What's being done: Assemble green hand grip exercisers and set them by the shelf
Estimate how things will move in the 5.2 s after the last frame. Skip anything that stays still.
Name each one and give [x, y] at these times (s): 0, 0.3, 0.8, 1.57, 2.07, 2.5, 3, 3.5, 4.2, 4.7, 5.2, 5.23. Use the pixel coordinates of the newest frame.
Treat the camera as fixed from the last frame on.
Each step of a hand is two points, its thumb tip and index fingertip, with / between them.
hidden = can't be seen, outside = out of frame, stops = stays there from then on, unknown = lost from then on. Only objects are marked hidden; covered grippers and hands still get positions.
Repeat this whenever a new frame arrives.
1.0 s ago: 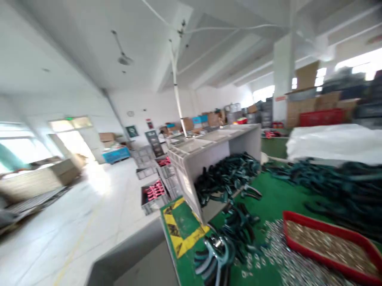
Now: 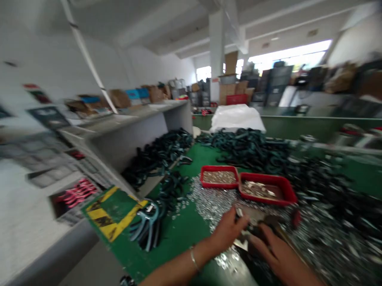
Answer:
wooden-handled hammer: [292, 242] [292, 242] [292, 242] [292, 242] [292, 242] [292, 242] [292, 242] [341, 269] outside [321, 278] [300, 265] [301, 265]
green grip handle with adjuster slot: [246, 231] [247, 237] [246, 237] [248, 242] [249, 246] [247, 240] [245, 233] [244, 227] [244, 227] [250, 231] stops
steel coil spring: [239, 213] [245, 225] [246, 225] [243, 222] [245, 233] [242, 224] [250, 225] [257, 225] [257, 225] hidden hidden hidden
left hand: [252, 217]/[251, 219] [253, 228]/[252, 231] [255, 229]/[253, 233] [252, 225]/[254, 228] [252, 231]/[253, 233] [247, 225]/[247, 227] [269, 222]/[262, 214] [255, 193]/[257, 193] [263, 198]/[264, 199] [254, 224]/[251, 225] [256, 248]/[249, 207] [255, 248]/[249, 207]
right hand: [252, 238]/[255, 237] [260, 231]/[255, 264] [259, 240]/[253, 260] [259, 244]/[255, 245] [259, 242]/[257, 262] [259, 238]/[253, 243] [296, 241]/[289, 230] [309, 276]/[300, 260] [319, 280]/outside [302, 266]/[306, 284] [288, 252]/[291, 265] [288, 251]/[291, 266]

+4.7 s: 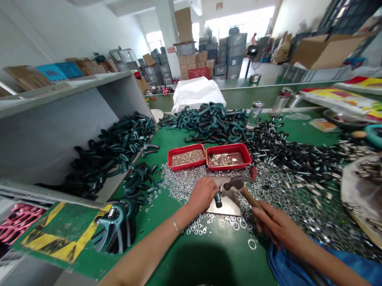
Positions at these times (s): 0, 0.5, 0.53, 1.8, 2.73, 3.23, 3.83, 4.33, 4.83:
wooden-handled hammer: [261, 214] [251, 208] [252, 208] [258, 202] stops
green grip handle with adjuster slot: [215, 196] [214, 199] [215, 198] [193, 191] [218, 206] [218, 204] [222, 192] [223, 198] [226, 195]
green grip handle with curved hook: hidden hidden hidden hidden hidden hidden [189, 127] [169, 174] [212, 185]
steel coil spring: hidden hidden hidden hidden [225, 195] [224, 200] [238, 183] [235, 180] [223, 174]
adjusting screw with black knob: [219, 204] hidden hidden [186, 184] [222, 214] hidden hidden hidden hidden
left hand: [219, 189]/[217, 191] [221, 208]/[213, 177] [221, 207]/[213, 177] [186, 182]/[195, 178] [227, 219]/[223, 195] [191, 145]/[192, 144] [185, 130]/[184, 126] [163, 157]/[160, 145] [217, 173]/[217, 181]
right hand: [252, 209]/[255, 219] [243, 202]/[246, 210] [244, 200]/[246, 210] [209, 192]/[208, 189] [229, 196]/[227, 194] [226, 201]/[223, 196] [238, 179]/[236, 179] [234, 181]/[229, 189] [225, 177]/[226, 181]

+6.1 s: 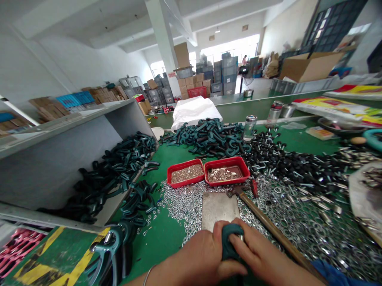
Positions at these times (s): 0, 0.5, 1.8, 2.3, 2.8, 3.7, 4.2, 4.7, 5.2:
wooden-handled hammer: [267, 222] [267, 222] hidden [271, 223] [263, 215] [294, 228] [317, 222] stops
red-handled screwdriver: [255, 191] [255, 191] [255, 191] [255, 191] [255, 191] [255, 191] [253, 187] [236, 187] [227, 190]
green grip handle with adjuster slot: [232, 240] [222, 225] [222, 225] [222, 225] [222, 225] [224, 220] [221, 216] [215, 215] [215, 215]
green grip handle with curved hook: [227, 240] [212, 213] [212, 213] [217, 205] [220, 204] [218, 210] [236, 219] [229, 218] [229, 219]
steel coil spring: [240, 238] [226, 207] [226, 207] [226, 207] [227, 208] [229, 207] [224, 202] [217, 202] [218, 200]
left hand: [243, 268]/[230, 223] [215, 176]/[215, 177] [205, 205]/[207, 205] [218, 207]/[217, 210] [222, 210]/[221, 212] [225, 221]/[215, 197] [227, 224]/[219, 204] [220, 217]/[216, 204] [220, 217]/[215, 205]
right hand: [230, 233]/[224, 234] [225, 173]/[227, 174] [228, 197]/[230, 201] [247, 207]/[254, 206] [249, 208]/[251, 213] [279, 204]/[272, 214] [250, 190]/[258, 191] [236, 187]/[236, 186] [224, 191]/[227, 192]

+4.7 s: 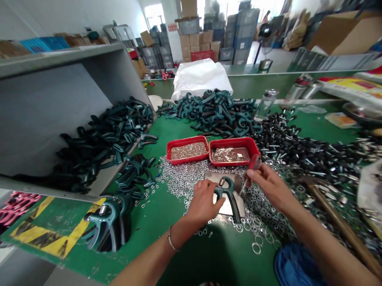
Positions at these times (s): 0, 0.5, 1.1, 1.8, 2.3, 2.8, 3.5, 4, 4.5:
red-handled screwdriver: [251, 171] [236, 173] [230, 179] [245, 174] [229, 181] [260, 184] hidden hidden [266, 187]
left hand: [224, 199]/[221, 185] [224, 199]/[219, 186] [225, 200]/[219, 186] [226, 201]/[219, 185] [225, 200]/[219, 187] [210, 182]/[209, 173] [180, 148]/[181, 149] [221, 183]/[219, 184] [225, 189]/[222, 190]
right hand: [250, 171]/[249, 170] [233, 174]/[236, 175] [225, 182]/[229, 180] [237, 175]/[240, 175] [224, 186]/[226, 183] [259, 183]/[264, 185] [195, 151]/[197, 151] [198, 142]/[197, 143] [239, 189]/[240, 189]

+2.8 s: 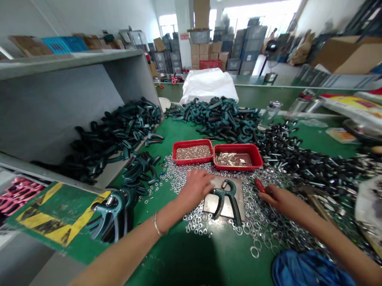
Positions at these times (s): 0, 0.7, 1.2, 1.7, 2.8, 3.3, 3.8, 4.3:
red-handled screwdriver: [262, 189] hidden hidden [268, 194] stops
adjusting screw with black knob: [212, 191] [212, 191] [212, 191] [212, 191] [212, 191] [212, 191] [212, 191] [215, 184]
left hand: [214, 183]/[214, 175] [187, 150]/[187, 151] [225, 185]/[223, 186] [228, 191]/[226, 192] [205, 158]/[203, 161] [192, 146]/[191, 150] stops
right hand: [261, 188]/[266, 191] [200, 153]/[202, 153] [205, 145]/[204, 145] [242, 192]/[243, 192] [230, 194]/[226, 194] [229, 192]/[226, 193] [230, 193]/[228, 194] [231, 193]/[230, 195]

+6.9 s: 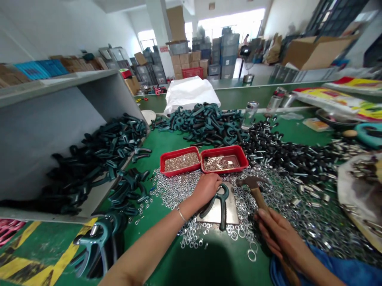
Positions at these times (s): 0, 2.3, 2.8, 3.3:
green grip handle with adjuster slot: [209, 204] [160, 227] hidden hidden
green grip handle with curved hook: [223, 206] [173, 238] hidden hidden
stack of assembled green hand grips: [99, 243] [99, 243] [97, 249] [90, 252]
left hand: [221, 181]/[223, 185] [147, 250]/[148, 240] [85, 252]/[84, 257] [91, 267]/[102, 259]

